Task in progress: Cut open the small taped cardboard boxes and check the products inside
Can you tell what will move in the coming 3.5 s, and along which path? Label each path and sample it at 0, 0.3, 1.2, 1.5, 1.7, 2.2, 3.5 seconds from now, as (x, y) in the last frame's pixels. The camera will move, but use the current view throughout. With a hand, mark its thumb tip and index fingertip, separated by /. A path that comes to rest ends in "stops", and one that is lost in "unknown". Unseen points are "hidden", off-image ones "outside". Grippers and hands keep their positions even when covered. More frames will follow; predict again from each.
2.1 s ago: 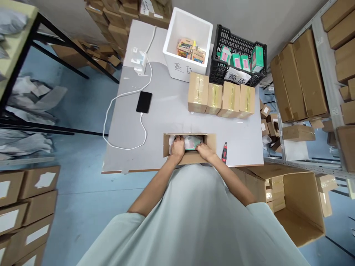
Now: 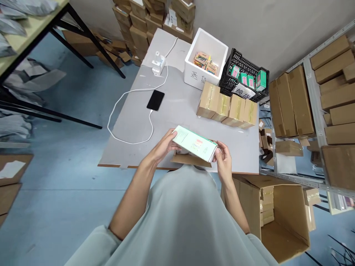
green and pink product box: (195, 144) (183, 145) (180, 148) (180, 151) (186, 149) (187, 151) (184, 161)
left hand: (178, 131)/(183, 134) (166, 137)/(174, 141) (174, 164)/(174, 141) (166, 162)/(178, 153) (171, 163)/(176, 147) (176, 169)/(179, 152) (167, 168)/(177, 165)
right hand: (216, 148)/(215, 142) (198, 147)/(202, 135) (181, 133)/(193, 126) (191, 138)/(195, 127) (192, 136)/(200, 128) (200, 140)/(205, 126) (196, 147)/(201, 133)

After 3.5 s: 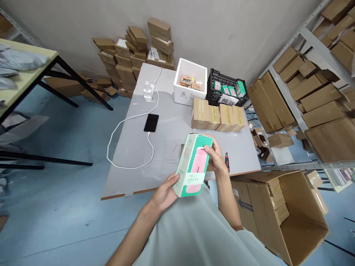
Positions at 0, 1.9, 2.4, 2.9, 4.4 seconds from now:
green and pink product box: (193, 165) (172, 169) (186, 150) (192, 148) (225, 135)
left hand: (181, 173)/(188, 171) (176, 148)/(182, 159) (169, 153)/(176, 154) (186, 140)/(186, 137) (216, 156)/(210, 143)
right hand: (203, 146)/(203, 137) (166, 190)/(161, 192) (185, 155)/(189, 145) (191, 140)/(186, 145) (230, 147)/(231, 144)

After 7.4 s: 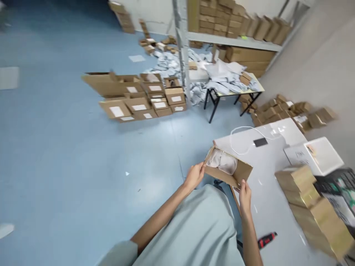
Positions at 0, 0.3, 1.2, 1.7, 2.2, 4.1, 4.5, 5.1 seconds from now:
open cardboard box with packing paper: (226, 167) (180, 146) (135, 94) (159, 82) (165, 82) (168, 91) (169, 94) (171, 94)
left hand: (203, 166)/(205, 172) (150, 156)/(156, 160) (107, 87)/(112, 94) (139, 76)/(141, 80) (151, 77)/(153, 81) (156, 83)/(155, 87) (157, 86)/(156, 89) (156, 82)/(155, 88)
right hand: (242, 180)/(236, 181) (194, 143)/(194, 148) (145, 82)/(148, 90) (165, 69)/(166, 78) (171, 72)/(172, 78) (172, 80)/(175, 84) stops

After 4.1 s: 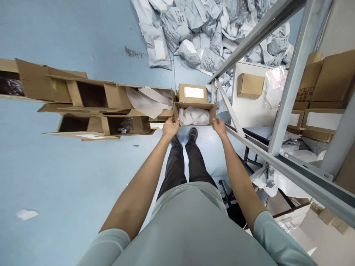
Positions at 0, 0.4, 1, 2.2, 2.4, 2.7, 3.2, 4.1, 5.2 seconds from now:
left hand: (178, 119)/(175, 119) (180, 124)/(176, 125) (180, 132)/(176, 136) outside outside outside outside outside outside
right hand: (211, 116)/(213, 119) (211, 123)/(214, 122) (211, 131)/(216, 129) outside outside outside outside outside outside

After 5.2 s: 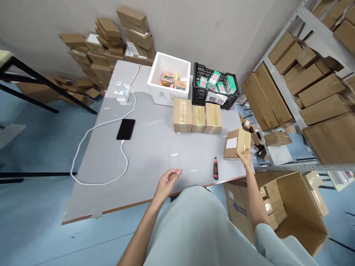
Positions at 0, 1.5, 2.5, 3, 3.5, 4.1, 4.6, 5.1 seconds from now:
small taped cardboard box with white label: (237, 143) (184, 167) (188, 163) (187, 165) stops
right hand: (235, 151)/(242, 148) (195, 177)/(197, 169) (207, 170)/(206, 167) (206, 162)/(204, 162) (208, 160)/(205, 162) (198, 175)/(199, 168) (199, 171)/(198, 167) (202, 176)/(200, 169)

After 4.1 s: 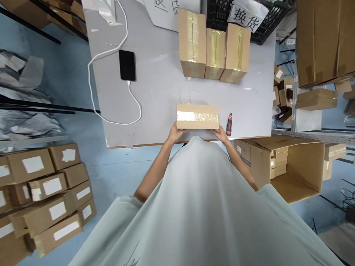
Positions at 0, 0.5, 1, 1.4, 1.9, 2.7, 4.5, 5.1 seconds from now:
small taped cardboard box with white label: (197, 117) (196, 118) (196, 118) (196, 116) (197, 121) (197, 119) (204, 117) (208, 116)
left hand: (188, 129)/(184, 120) (185, 127)/(183, 125) (182, 135)/(182, 128) (179, 128)/(179, 125) (180, 122)/(179, 123) (188, 132)/(184, 128) (185, 115)/(188, 121) (199, 121)/(196, 119)
right hand: (209, 128)/(211, 122) (210, 124)/(210, 121) (213, 130)/(211, 123) (215, 126)/(213, 124) (214, 119)/(214, 124) (211, 130)/(212, 127) (218, 121)/(222, 116) (212, 124)/(222, 109)

